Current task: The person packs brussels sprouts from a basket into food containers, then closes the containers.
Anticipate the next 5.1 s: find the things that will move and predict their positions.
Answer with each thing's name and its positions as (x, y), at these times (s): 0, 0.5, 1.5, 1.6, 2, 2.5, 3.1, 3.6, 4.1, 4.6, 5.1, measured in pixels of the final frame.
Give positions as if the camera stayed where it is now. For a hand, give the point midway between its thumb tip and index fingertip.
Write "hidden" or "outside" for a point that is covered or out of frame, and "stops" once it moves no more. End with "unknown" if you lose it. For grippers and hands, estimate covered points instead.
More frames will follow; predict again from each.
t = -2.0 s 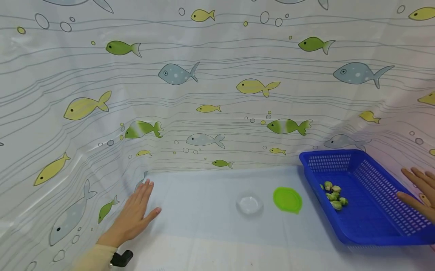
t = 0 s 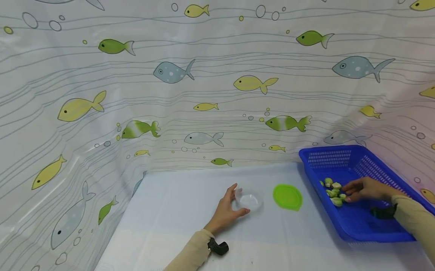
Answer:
small brussels sprout: (343, 197) (343, 198) (345, 198) (345, 198) (347, 195) (348, 187) (349, 178) (335, 173) (320, 171) (295, 175) (274, 179)
right hand: (343, 195) (341, 196) (342, 197) (342, 197) (344, 195) (346, 188) (345, 178) (332, 173) (316, 172) (291, 176) (269, 180)

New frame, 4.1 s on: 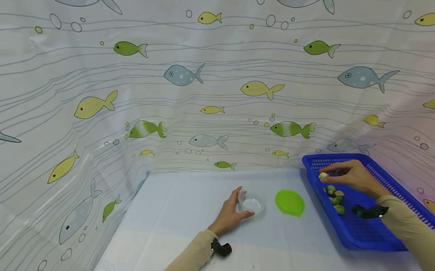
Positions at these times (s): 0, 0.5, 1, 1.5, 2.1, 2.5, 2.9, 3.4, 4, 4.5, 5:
small brussels sprout: (324, 177) (299, 179) (278, 183) (266, 185) (258, 191) (251, 196) (248, 197) (245, 200) stops
right hand: (320, 177) (295, 180) (273, 183) (261, 186) (253, 193) (246, 197) (243, 199) (240, 202) stops

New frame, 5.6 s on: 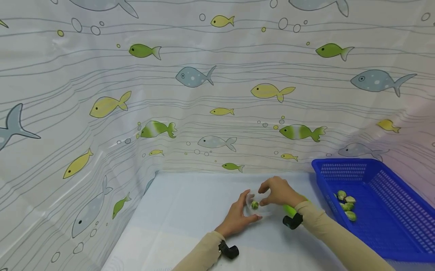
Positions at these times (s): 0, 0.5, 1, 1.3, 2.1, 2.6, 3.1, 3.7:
right hand: (256, 201) (276, 184) (307, 178) (325, 184) (353, 209) (349, 214) stops

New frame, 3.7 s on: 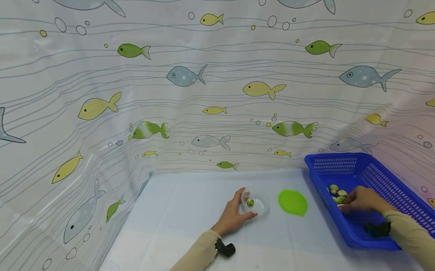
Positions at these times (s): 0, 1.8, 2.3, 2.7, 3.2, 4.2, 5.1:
large brussels sprout: (344, 209) hidden (351, 200) (347, 196) (338, 184) (306, 179) (278, 183)

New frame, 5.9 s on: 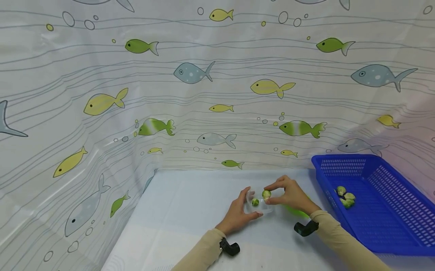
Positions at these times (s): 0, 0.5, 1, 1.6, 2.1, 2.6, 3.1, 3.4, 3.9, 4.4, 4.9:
large brussels sprout: (266, 195) (262, 196) (261, 199) (262, 204) (260, 205) (258, 204) (259, 206) stops
right hand: (262, 197) (258, 198) (257, 201) (257, 206) (257, 209) (255, 210) (254, 209) (254, 208) (254, 208) (255, 207) (263, 199)

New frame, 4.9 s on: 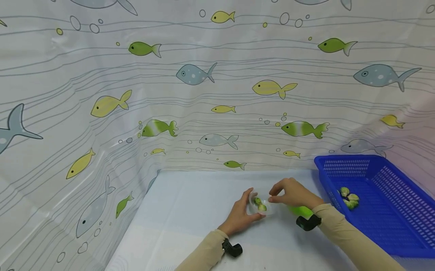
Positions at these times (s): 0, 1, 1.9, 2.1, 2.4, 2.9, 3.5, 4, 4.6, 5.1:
pale brussels sprout: (353, 198) (353, 198) (353, 198) (355, 198) (357, 196) (358, 194) (360, 196) (360, 194) (361, 188) (360, 180)
right hand: (265, 200) (332, 178) (355, 203) (356, 201) (358, 198) (357, 195) (357, 196) (358, 194) (359, 187) (358, 180)

